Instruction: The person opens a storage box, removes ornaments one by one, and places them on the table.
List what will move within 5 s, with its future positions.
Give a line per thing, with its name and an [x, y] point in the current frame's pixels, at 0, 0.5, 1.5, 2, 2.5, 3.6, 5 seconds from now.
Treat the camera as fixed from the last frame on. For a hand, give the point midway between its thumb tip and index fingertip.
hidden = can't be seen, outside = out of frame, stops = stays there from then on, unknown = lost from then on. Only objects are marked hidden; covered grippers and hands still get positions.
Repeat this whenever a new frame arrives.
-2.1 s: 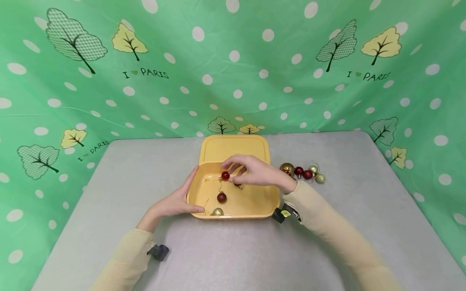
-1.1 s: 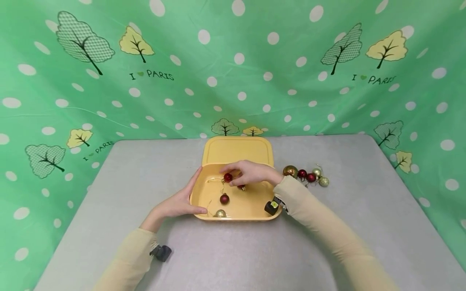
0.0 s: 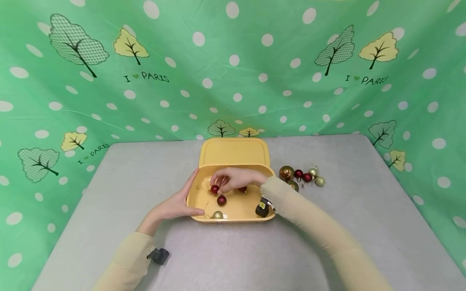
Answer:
small shiny red ball ornament: [215, 189] [213, 195] [215, 178] [228, 179] [250, 186] [299, 186] [304, 189]
right hand: [213, 192] [210, 198] [211, 181] [225, 181] [247, 186] [298, 186] [302, 190]

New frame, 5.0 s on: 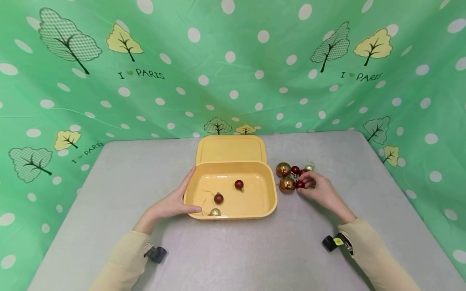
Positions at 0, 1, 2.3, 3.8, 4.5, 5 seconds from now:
small pale gold ball ornament: [216, 213] [216, 213] [216, 213] [217, 212] [217, 205] [230, 199]
right hand: [298, 187] [298, 183] [230, 199] [213, 215] [213, 208] [225, 200]

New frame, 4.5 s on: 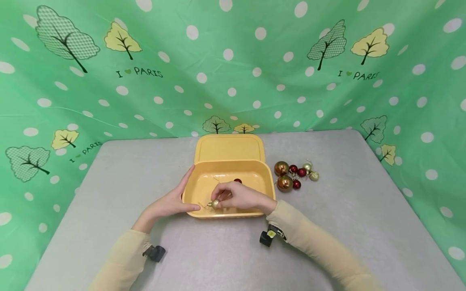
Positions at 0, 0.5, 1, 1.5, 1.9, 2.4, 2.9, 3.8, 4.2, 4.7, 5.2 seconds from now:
small pale gold ball ornament: [216, 204] [228, 197] [246, 191] [266, 185] [287, 173] [304, 168] [311, 170] [309, 184] [307, 184] stops
right hand: [211, 206] [223, 199] [242, 193] [264, 185] [285, 173] [305, 166] [312, 169] [308, 182] stops

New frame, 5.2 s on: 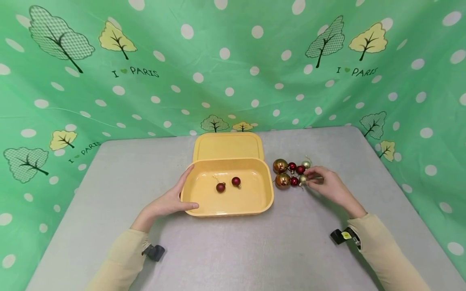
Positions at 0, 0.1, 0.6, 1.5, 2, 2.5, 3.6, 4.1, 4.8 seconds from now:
right hand: [305, 180] [305, 180] [306, 181] [304, 181] [306, 176] [285, 177] [242, 181] [232, 180] [229, 178]

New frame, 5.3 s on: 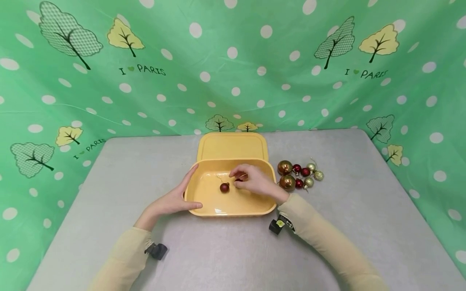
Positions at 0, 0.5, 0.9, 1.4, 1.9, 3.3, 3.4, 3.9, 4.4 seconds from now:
dark red ball ornament with string: [224, 188] [224, 187] [224, 190] [225, 193] [226, 193] [237, 182] [240, 183] [265, 177] [292, 171]
dark red ball ornament: [239, 180] [237, 184] [236, 186] [236, 188] [236, 188] [233, 192] stops
right hand: [229, 182] [222, 187] [220, 192] [220, 196] [221, 196] [234, 184] [237, 185] [262, 179] [290, 172]

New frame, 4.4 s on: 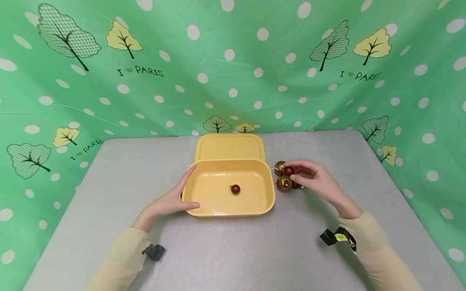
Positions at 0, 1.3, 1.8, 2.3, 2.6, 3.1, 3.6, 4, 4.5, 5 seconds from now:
dark red ball ornament with string: [289, 171] [314, 180] [315, 182] [313, 184] stops
right hand: [287, 172] [314, 180] [316, 184] [314, 186] [313, 187] [313, 186] [317, 183] [314, 182] [284, 177] [258, 181]

